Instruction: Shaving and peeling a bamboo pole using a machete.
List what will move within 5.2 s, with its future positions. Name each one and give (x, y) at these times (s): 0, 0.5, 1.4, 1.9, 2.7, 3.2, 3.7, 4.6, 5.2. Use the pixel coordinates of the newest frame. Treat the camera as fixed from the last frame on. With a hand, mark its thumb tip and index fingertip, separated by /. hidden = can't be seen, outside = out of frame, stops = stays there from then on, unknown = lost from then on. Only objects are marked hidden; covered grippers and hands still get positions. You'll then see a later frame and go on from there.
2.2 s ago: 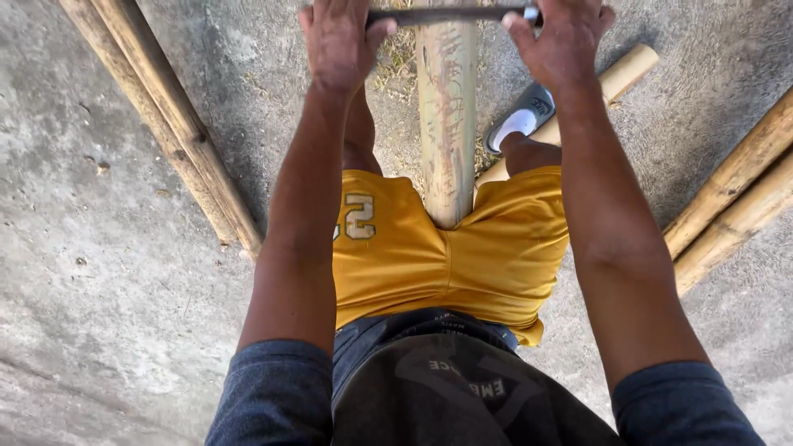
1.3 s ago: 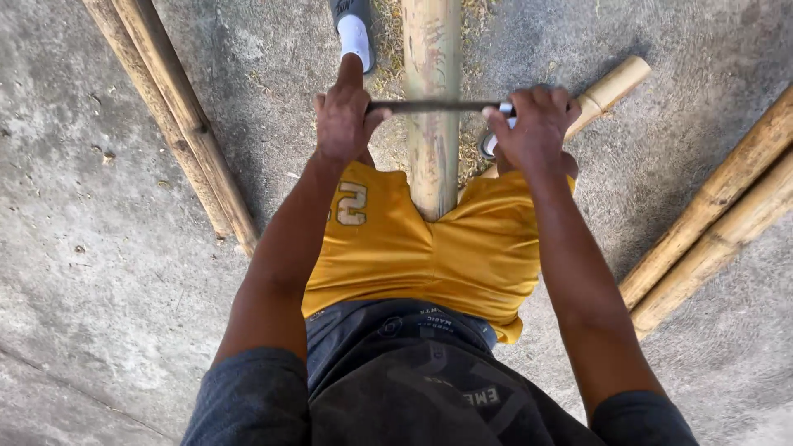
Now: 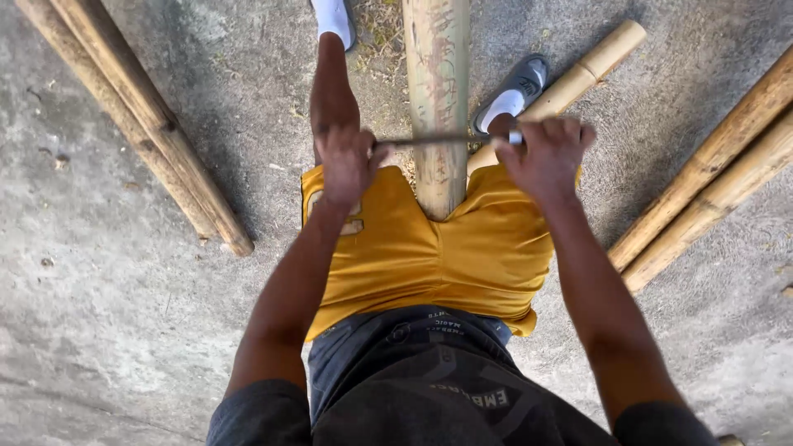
machete: (440, 140) (444, 12) (451, 86) (452, 39) (450, 177) (454, 160) (447, 153) (448, 76) (437, 31)
left hand: (394, 148)/(369, 150) (395, 20)/outside (399, 96)/(372, 99) unknown

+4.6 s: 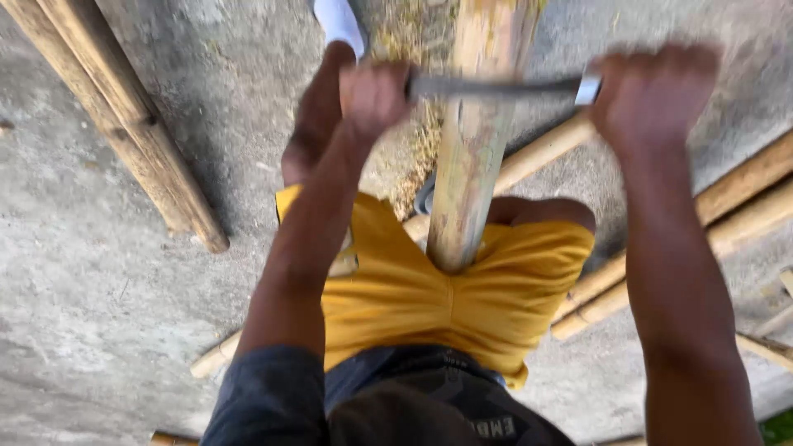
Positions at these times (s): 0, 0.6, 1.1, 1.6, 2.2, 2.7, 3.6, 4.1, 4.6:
machete: (502, 89) (501, 36) (499, 85) (491, 93) (497, 127) (496, 139) (498, 139) (514, 10) (484, 205)
left hand: (412, 65)/(407, 69) (409, 35)/(400, 33) (412, 42)/(403, 47) (411, 41)/(395, 53) (414, 91)/(400, 104) (417, 106)/(401, 119) (414, 129)/(408, 132) outside/(401, 2) (410, 197)/(403, 199)
right hand: (617, 60)/(618, 70) (618, 33)/(623, 52) (608, 55)/(626, 96) (592, 64)/(609, 81) (592, 113)/(607, 138) (587, 123)/(600, 145) (593, 132)/(601, 152) (631, 36)/(634, 43) (555, 201)/(561, 204)

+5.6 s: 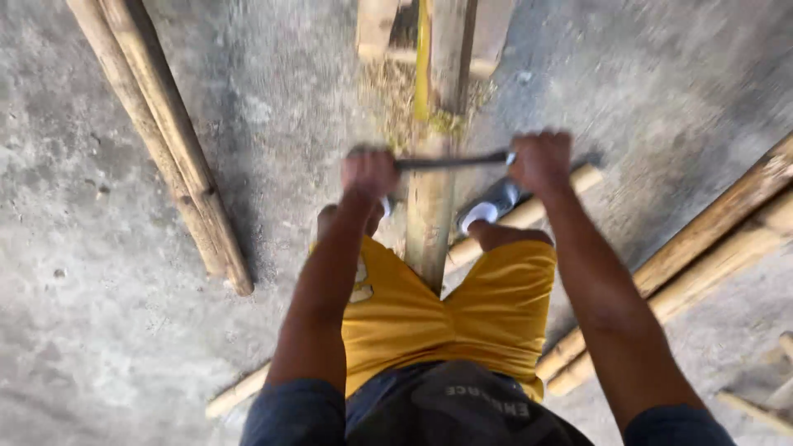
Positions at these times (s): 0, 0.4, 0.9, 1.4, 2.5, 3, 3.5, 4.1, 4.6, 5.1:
machete: (452, 162) (441, 189) (439, 174) (443, 107) (443, 128) (441, 99) (448, 99) (455, 113) (411, 145) (413, 142)
partly peeled bamboo pole with green strip: (440, 124) (440, 124) (440, 124) (440, 124) (440, 124) (440, 124) (440, 124) (447, 89) (439, 96) (440, 103)
left hand: (396, 158)/(385, 163) (378, 172)/(372, 170) (385, 163)/(381, 162) (398, 106)/(380, 112) (396, 99)/(378, 110) (389, 88)/(371, 102) (395, 85)/(381, 101) (430, 186)/(410, 153) (453, 196)/(402, 166) (453, 195)/(402, 167)
right hand: (518, 163)/(515, 156) (499, 189)/(498, 176) (474, 187)/(485, 178) (481, 144)/(482, 137) (478, 122)/(482, 125) (484, 109)/(485, 110) (493, 97)/(491, 93) (483, 164)/(502, 165) (455, 163)/(478, 168) (465, 164)/(480, 171)

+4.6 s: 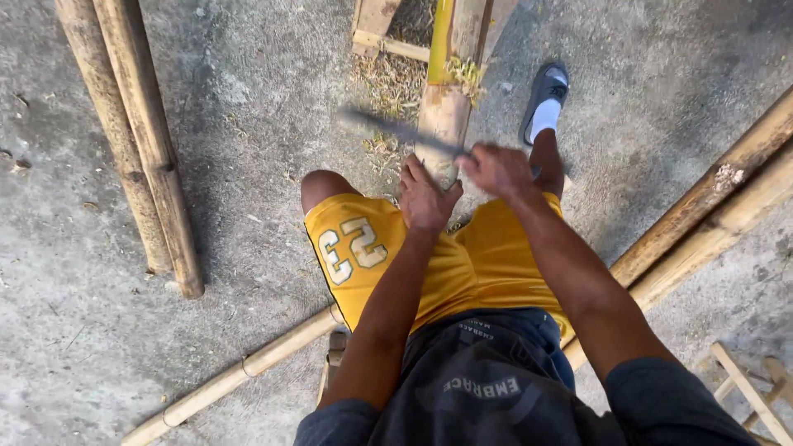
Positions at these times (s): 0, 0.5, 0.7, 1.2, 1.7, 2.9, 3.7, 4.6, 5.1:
machete: (415, 136) (416, 134) (450, 84) (453, 81) (425, 107) (423, 102) (420, 132) (452, 91) (461, 76)
right hand: (459, 153)/(479, 161) (468, 155)/(480, 163) (476, 144)/(486, 157) (465, 148)/(482, 157) (468, 140)/(479, 149) (459, 149)/(466, 156) (466, 153)/(473, 164) (481, 117)/(485, 138) (463, 135)/(471, 152)

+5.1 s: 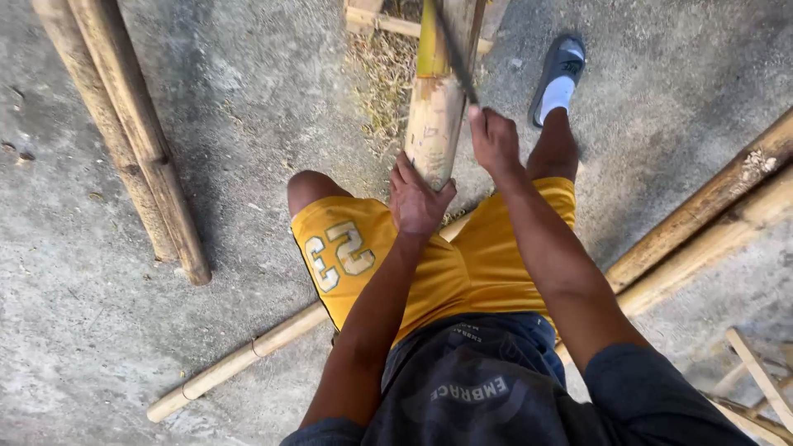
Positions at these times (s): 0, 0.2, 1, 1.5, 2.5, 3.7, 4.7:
machete: (457, 59) (441, 103) (412, 128) (434, 100) (414, 106) (449, 117) (449, 124)
partly peeled bamboo pole with green strip: (441, 77) (440, 73) (439, 77) (433, 74) (445, 76) (427, 110) (427, 110)
left hand: (452, 185)/(397, 152) (450, 183)/(395, 151) (449, 187)/(395, 152) (448, 183)/(393, 151) (455, 177)/(400, 144) (386, 108)/(379, 118) (387, 98)/(371, 119)
right hand: (459, 125)/(469, 142) (456, 133)/(466, 144) (457, 145)/(465, 155) (461, 132)/(464, 149) (457, 134)/(471, 142) (516, 105)/(519, 97) (513, 119)/(518, 116)

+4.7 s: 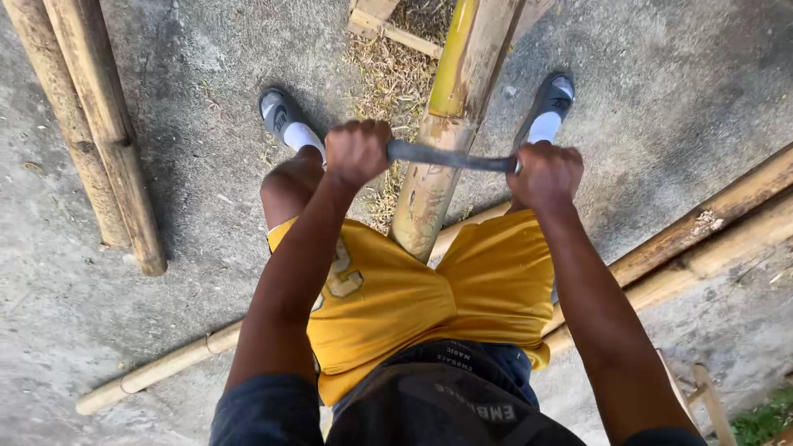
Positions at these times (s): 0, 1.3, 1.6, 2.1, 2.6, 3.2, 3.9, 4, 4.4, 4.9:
machete: (452, 157) (468, 75) (447, 128) (449, 97) (459, 88) (442, 145) (444, 122) (443, 151) (455, 126) (458, 107)
right hand: (514, 162)/(520, 160) (508, 101)/(530, 101) (494, 144)/(523, 148) (492, 136)/(518, 146) (492, 133)/(513, 150) (475, 174)/(491, 191) (481, 148)/(499, 168) (474, 176)/(494, 195) (479, 154)/(492, 164) (477, 140)/(491, 154)

